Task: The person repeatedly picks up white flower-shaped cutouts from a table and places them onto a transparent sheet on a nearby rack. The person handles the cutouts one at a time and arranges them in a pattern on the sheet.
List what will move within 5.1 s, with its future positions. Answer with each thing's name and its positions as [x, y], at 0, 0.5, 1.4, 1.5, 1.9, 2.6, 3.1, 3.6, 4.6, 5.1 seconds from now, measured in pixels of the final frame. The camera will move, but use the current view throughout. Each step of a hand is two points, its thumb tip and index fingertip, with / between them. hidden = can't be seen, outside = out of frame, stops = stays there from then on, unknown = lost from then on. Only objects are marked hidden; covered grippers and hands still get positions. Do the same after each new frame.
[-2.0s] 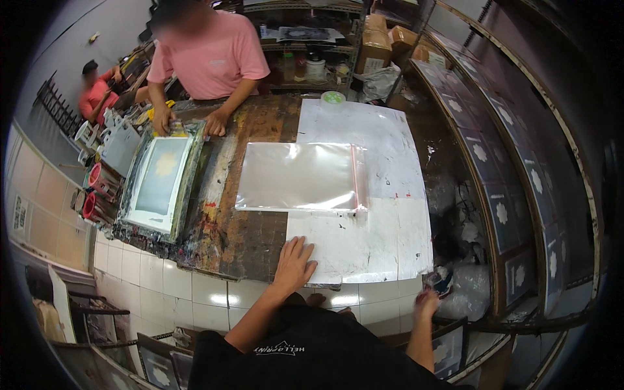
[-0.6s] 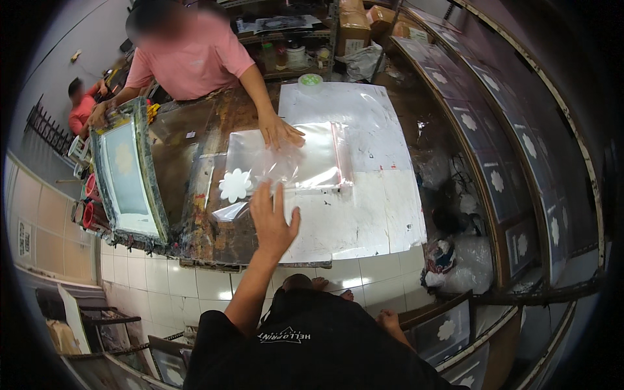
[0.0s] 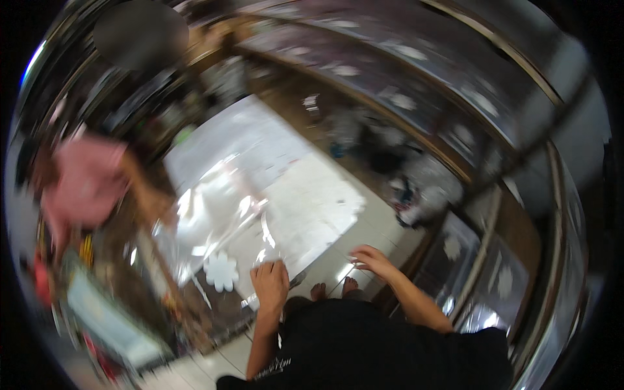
clear plastic bag with white flower print: [244, 261] [311, 231] [570, 279] [566, 284] [563, 287] [560, 286] [570, 285] stops
clear plastic bag with white flower print: hidden hidden hidden hidden hidden hidden hidden hidden [125, 280] [195, 247]
left hand: [283, 266]/[282, 263] [364, 258]/[367, 247] [336, 231]/[335, 222] [339, 229]/[336, 219] [344, 228]/[340, 220] [345, 228]/[341, 219] [336, 229]/[335, 219] [318, 253]/[318, 244] [260, 294]/[251, 278] [237, 271]/[221, 255]
right hand: [357, 255]/[351, 254] [354, 220]/[342, 215] unknown

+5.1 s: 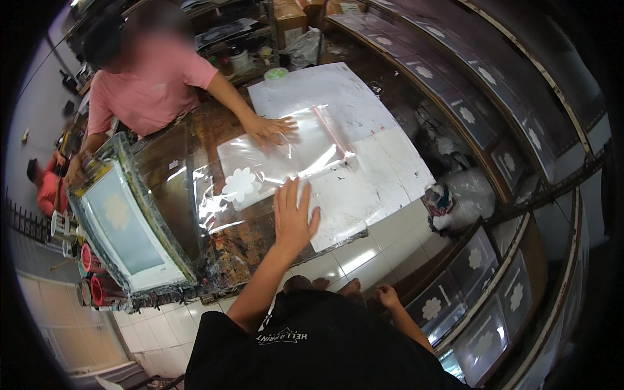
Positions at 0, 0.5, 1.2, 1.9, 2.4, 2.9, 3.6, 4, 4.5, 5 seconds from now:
clear plastic bag with white flower print: [261, 178] [269, 198] [330, 223] hidden [528, 373] [525, 371] [535, 377] stops
left hand: [314, 207]/[307, 186] [321, 222]/[319, 215] [377, 257]/[384, 252] [382, 269]/[388, 264] [534, 342]/[521, 372] unknown
right hand: [377, 290]/[376, 287] [373, 268]/[371, 266] [364, 228]/[360, 225] unknown

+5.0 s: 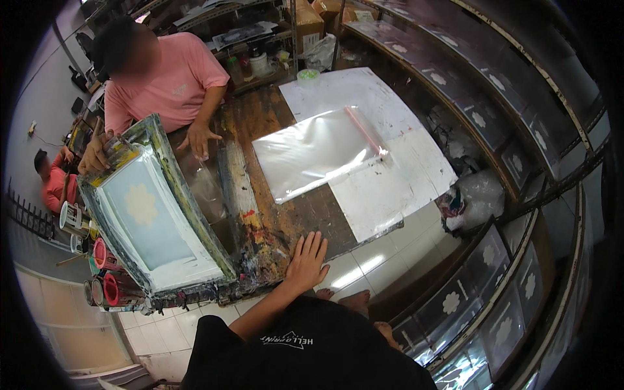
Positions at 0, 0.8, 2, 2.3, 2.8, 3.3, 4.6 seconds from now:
clear plastic bag with white flower print: hidden [300, 195] [552, 343] hidden outside outside outside
left hand: [327, 266]/[325, 241] [343, 225]/[344, 211] [437, 293]/[448, 281] [484, 314]/[494, 307] unknown

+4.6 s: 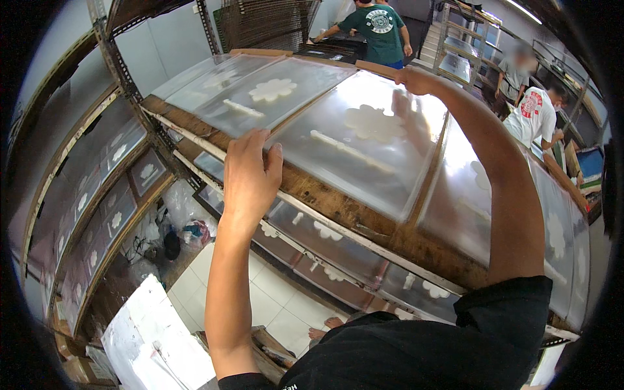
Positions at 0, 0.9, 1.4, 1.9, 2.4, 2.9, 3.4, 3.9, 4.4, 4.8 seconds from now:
clear plastic bag with white flower print: [366, 136] hidden hidden hidden hidden hidden [349, 125] stops
clear plastic bag with white flower print: hidden hidden hidden hidden outside outside [256, 376] [406, 374] [460, 186] [456, 176]
left hand: [271, 148]/[263, 133] [268, 387]/[251, 389] outside outside outside [240, 379]/[229, 376] [269, 359]/[251, 345] [301, 385]/[270, 374] [333, 338]/[329, 334] [333, 358]/[332, 356]
right hand: [403, 83]/[395, 83] [180, 356]/[172, 359] [314, 331]/[320, 330] [335, 315]/[339, 313] [323, 319]/[323, 317] [301, 337]/[297, 335] [233, 342]/[229, 342] [391, 165]/[343, 155] [498, 135]/[490, 130] [490, 124]/[482, 127]

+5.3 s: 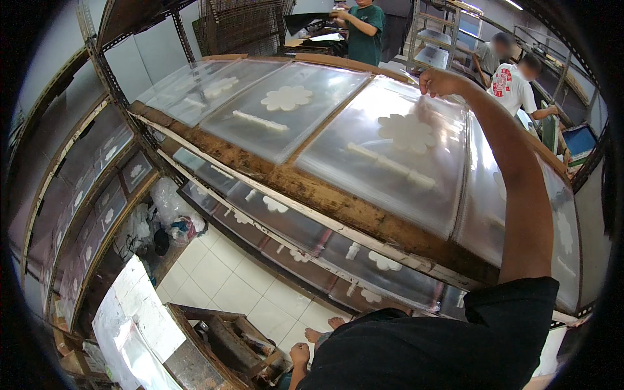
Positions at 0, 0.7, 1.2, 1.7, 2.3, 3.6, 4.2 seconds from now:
clear plastic bag with white flower print: hidden hidden hidden hidden hidden outside [189, 373]
left hand: [304, 344]/[305, 345] [286, 328]/[284, 325] [233, 350]/[225, 347] [219, 366]/[203, 367] [219, 366]/[204, 367] [195, 358]/[181, 362] [195, 342]/[188, 340]
right hand: [432, 90]/[425, 94] [233, 109]/[228, 107] [138, 327]/[134, 328] [309, 300]/[312, 301] [298, 311]/[297, 310] [273, 284]/[272, 283] [264, 297]/[264, 297]

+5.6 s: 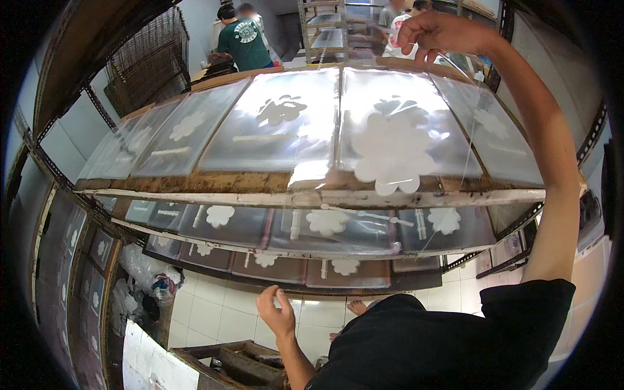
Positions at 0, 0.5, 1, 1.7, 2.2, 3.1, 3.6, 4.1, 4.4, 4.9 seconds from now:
clear plastic bag with white flower print: [393, 148] [403, 127] stops
clear plastic bag with white flower print: hidden hidden hidden hidden hidden hidden outside outside [239, 358] [338, 295]
left hand: [280, 292]/[278, 288] [322, 317]/[322, 318] [327, 324]/[328, 325] [325, 326]/[326, 327] [284, 334]/[281, 332] [244, 380]/[235, 387] outside [219, 359]/[213, 359] [260, 332]/[250, 326] [332, 326]/[321, 315]
right hand: [425, 51]/[406, 49] [403, 73]/[396, 73] [397, 68]/[390, 71] [373, 59]/[369, 60] [149, 245]/[143, 249] [283, 300]/[286, 300] [256, 290]/[255, 292] [229, 320]/[230, 324] [223, 313]/[223, 318] [376, 264]/[356, 262]

